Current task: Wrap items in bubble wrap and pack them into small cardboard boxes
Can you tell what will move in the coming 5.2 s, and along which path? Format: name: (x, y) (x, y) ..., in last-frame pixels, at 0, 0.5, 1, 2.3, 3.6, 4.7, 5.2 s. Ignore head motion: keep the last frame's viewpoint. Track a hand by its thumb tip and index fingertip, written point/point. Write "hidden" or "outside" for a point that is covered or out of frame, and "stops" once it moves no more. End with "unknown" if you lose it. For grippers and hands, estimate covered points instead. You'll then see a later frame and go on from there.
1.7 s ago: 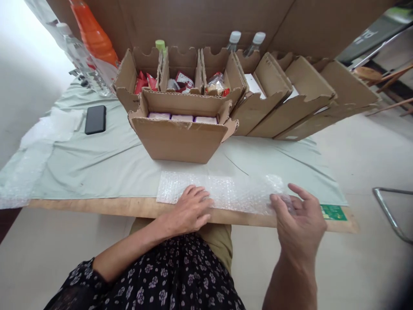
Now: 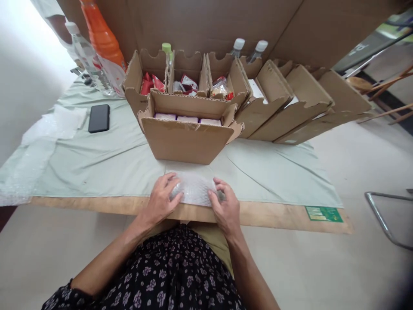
clear bubble wrap sheet: (195, 188) (200, 197) (201, 190) (197, 187) (195, 178) (192, 121) (192, 119)
left hand: (177, 190)/(180, 179) (174, 195)/(175, 193) (170, 186)/(172, 185) (182, 182)/(181, 182) (157, 178)/(166, 179) (169, 123)/(171, 127) (180, 107)/(165, 113)
right hand: (211, 191)/(213, 191) (224, 199)/(228, 200) (229, 191)/(228, 188) (219, 190)/(221, 188) (225, 184)/(220, 178) (217, 127)/(212, 129) (215, 116)/(208, 119)

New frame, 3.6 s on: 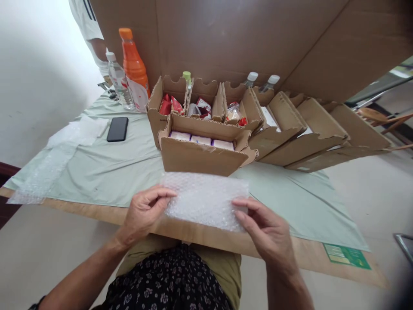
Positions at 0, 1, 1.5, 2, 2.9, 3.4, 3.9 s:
clear bubble wrap sheet: (205, 200) (204, 142) (206, 141) (204, 140) (131, 151) (101, 147) (131, 107)
small cardboard box with purple-and-white packs: (203, 151) (203, 151) (203, 151) (203, 153) (136, 165) (113, 154) (134, 115)
left hand: (169, 196)/(177, 198) (185, 143)/(186, 146) (197, 130)/(183, 135) unknown
right hand: (238, 211)/(232, 204) (230, 151)/(224, 151) (229, 141)/(223, 144) (236, 164)/(235, 156) (163, 170)/(168, 144) (145, 158)/(145, 141) (152, 170)/(145, 165)

